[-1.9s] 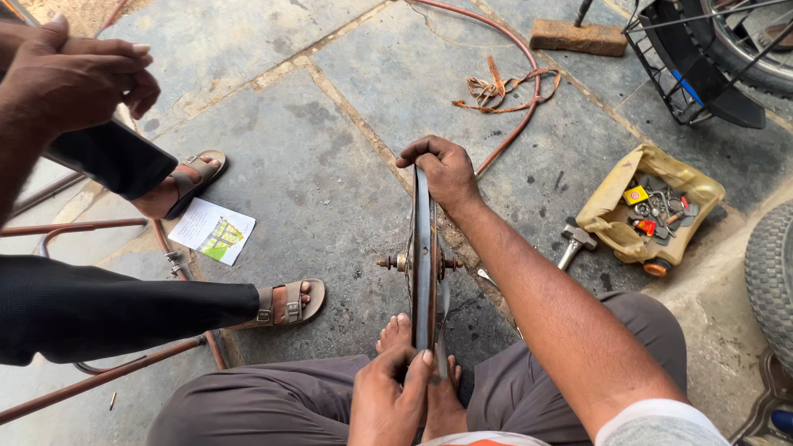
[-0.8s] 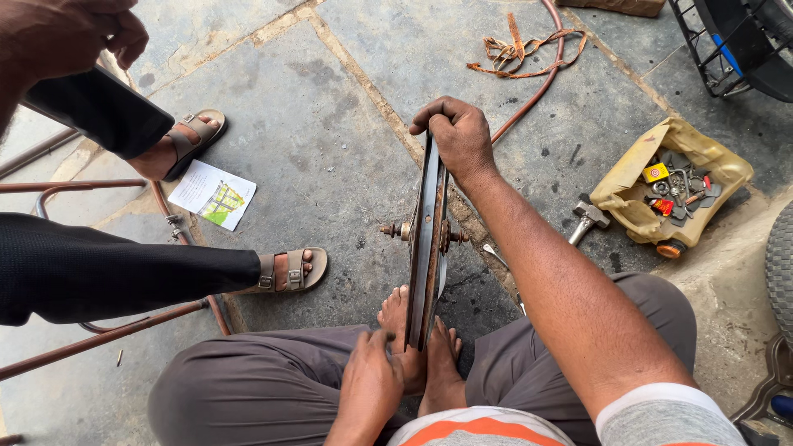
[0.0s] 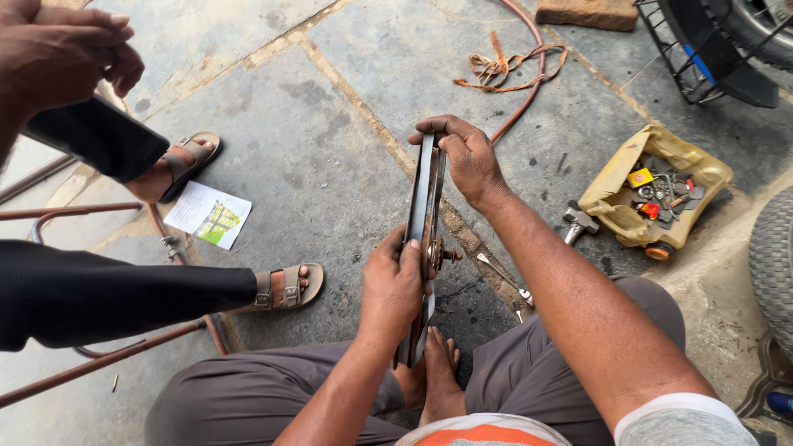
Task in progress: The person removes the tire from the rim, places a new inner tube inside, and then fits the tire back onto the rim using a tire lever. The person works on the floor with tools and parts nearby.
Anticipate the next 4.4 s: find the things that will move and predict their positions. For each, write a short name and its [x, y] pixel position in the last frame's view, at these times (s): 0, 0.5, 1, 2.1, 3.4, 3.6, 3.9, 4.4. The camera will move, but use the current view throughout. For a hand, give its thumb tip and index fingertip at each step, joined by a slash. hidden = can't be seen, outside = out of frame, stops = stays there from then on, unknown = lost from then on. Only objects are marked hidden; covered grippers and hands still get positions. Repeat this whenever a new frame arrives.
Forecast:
rusty spoked bicycle rim: [425, 248] [435, 254] [435, 280] [431, 279] [404, 295] [400, 287] [376, 273] [373, 219]
left hand: [416, 241]/[425, 232] [412, 265]/[424, 254] [388, 315]/[400, 297] [389, 314]/[403, 302] [325, 359]/[343, 332] [321, 351]/[336, 327] [302, 323]/[322, 302] [340, 194]/[352, 193]
right hand: [443, 140]/[419, 128] [484, 145]/[479, 139] [497, 168]/[491, 159] [499, 159]/[497, 153] [478, 236]/[472, 238] [460, 259]/[457, 260] [441, 269]/[436, 265] [409, 304]/[401, 307]

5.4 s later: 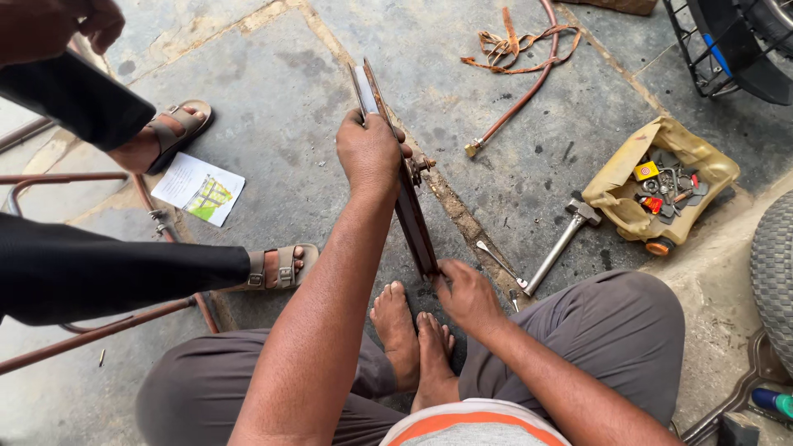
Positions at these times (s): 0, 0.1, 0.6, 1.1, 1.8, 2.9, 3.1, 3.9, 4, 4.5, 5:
rusty spoked bicycle rim: [399, 176] [397, 174] [418, 216] [417, 198] [420, 199] [416, 203] [416, 203] [441, 227] stops
left hand: [370, 117]/[376, 113] [369, 119]/[378, 115] [393, 134]/[340, 104] [390, 134]/[354, 117] [394, 133]/[358, 117] [370, 123]/[343, 116] [355, 114]/[334, 87] [415, 198]/[421, 173] [414, 199]/[421, 175] [411, 211]/[417, 181] [413, 212]/[415, 182]
right hand: [435, 276]/[435, 266] [434, 274]/[435, 263] [442, 248]/[458, 247] [445, 249]/[453, 217] [453, 234]/[463, 217] [453, 286]/[483, 243] [453, 273]/[465, 243] [468, 285]/[486, 256] [473, 283]/[490, 255] stops

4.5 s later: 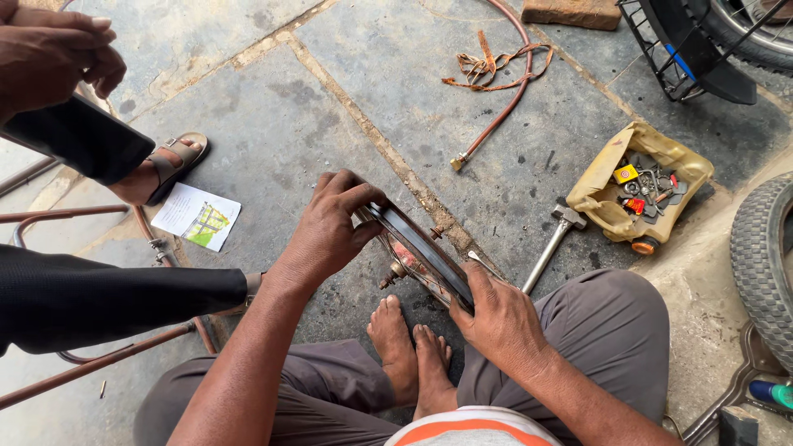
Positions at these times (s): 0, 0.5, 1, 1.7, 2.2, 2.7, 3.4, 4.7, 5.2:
rusty spoked bicycle rim: [411, 248] [410, 247] [410, 247] [407, 244] [405, 254] [401, 251] [396, 250] [388, 242] [382, 236]
left hand: [382, 230]/[384, 202] [383, 231]/[383, 203] [381, 234]/[385, 208] [392, 251]/[404, 231] [403, 259]/[404, 238] [398, 256]/[402, 238] [386, 248]/[391, 225] [374, 233]/[374, 216] [366, 220]/[364, 194]
right hand: [452, 298]/[464, 265] [452, 299]/[464, 265] [451, 301]/[463, 265] [457, 315]/[474, 295] [453, 313]/[466, 284] [444, 307]/[459, 281] [416, 299]/[431, 275] [433, 286]/[433, 266] [430, 296]/[434, 292]

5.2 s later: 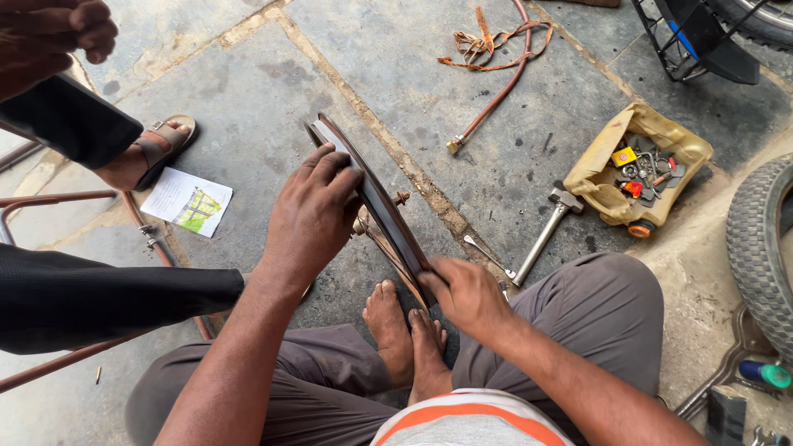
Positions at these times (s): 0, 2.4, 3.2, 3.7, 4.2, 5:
rusty spoked bicycle rim: [375, 217] [377, 217] [328, 188] [287, 211] [308, 206] [355, 196]
knobby bicycle tire: [766, 250] hidden [289, 40] [254, 58] [296, 78] [475, 83]
left hand: [359, 201]/[356, 174] [361, 191]/[316, 148] [332, 176]/[271, 131] [324, 183]/[248, 127] [345, 170]/[278, 119] [343, 182]/[301, 130]

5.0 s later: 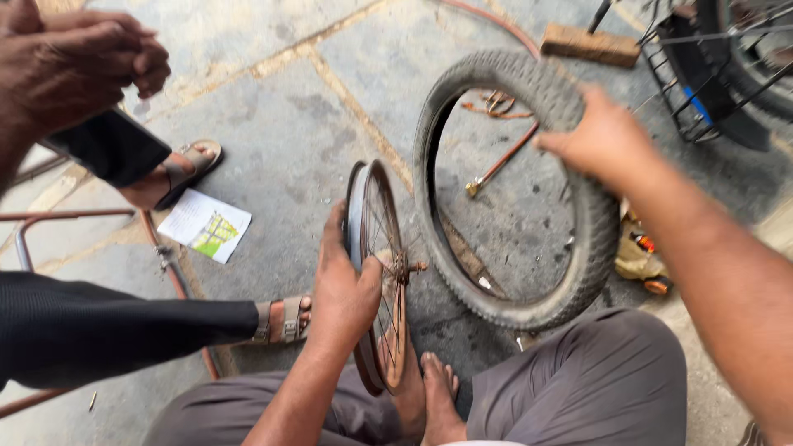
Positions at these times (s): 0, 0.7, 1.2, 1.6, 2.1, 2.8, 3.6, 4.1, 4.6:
rusty spoked bicycle rim: [380, 273] [381, 283] [356, 275] [346, 272] [367, 261] [391, 270] [408, 269] [431, 274] [434, 252]
knobby bicycle tire: [514, 192] [498, 184] [453, 220] [423, 232] [393, 242] [399, 241] [416, 242] [439, 250] [438, 226]
left hand: [370, 257]/[335, 203] [378, 269]/[327, 241] [350, 251]/[340, 236] [323, 258]/[314, 237] [334, 193]/[326, 198] [346, 211]/[361, 193] [428, 256]/[433, 224] [417, 278]/[424, 230] [430, 241]/[430, 191]
right hand: [534, 150]/[582, 80] [526, 200]/[554, 141] [478, 226]/[527, 170] [436, 254]/[475, 191] [399, 292]/[432, 215] [432, 281]/[455, 206] [471, 260]/[469, 207] [482, 275]/[456, 200] [469, 233]/[460, 187]

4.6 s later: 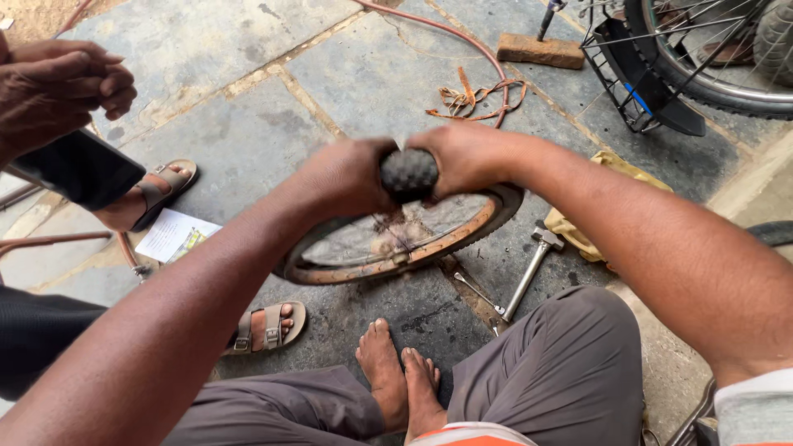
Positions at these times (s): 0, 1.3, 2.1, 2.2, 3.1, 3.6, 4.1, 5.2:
rusty spoked bicycle rim: [396, 229] [418, 216] [432, 204] [434, 212] [389, 167] [398, 193] [382, 212] [381, 207]
knobby bicycle tire: [399, 204] [417, 194] [426, 186] [433, 192] [388, 173] [400, 197] [382, 212] [376, 206]
small metal tire lever: [478, 292] [478, 292] [478, 292] [478, 292] [478, 292] [475, 280] [462, 245] [411, 278]
left hand: [391, 218]/[389, 171] [394, 208]/[389, 175] [406, 215]/[401, 179] [411, 211]/[401, 177] [411, 216]/[414, 201] [416, 273]/[419, 246] [399, 308]/[399, 281] [310, 202]/[284, 198]
right hand: [428, 209]/[418, 167] [426, 194]/[418, 159] [445, 196]/[428, 158] [442, 192]/[427, 157] [504, 220]/[520, 207] [487, 284]/[486, 287] [477, 249]/[479, 246] [428, 287]/[430, 279]

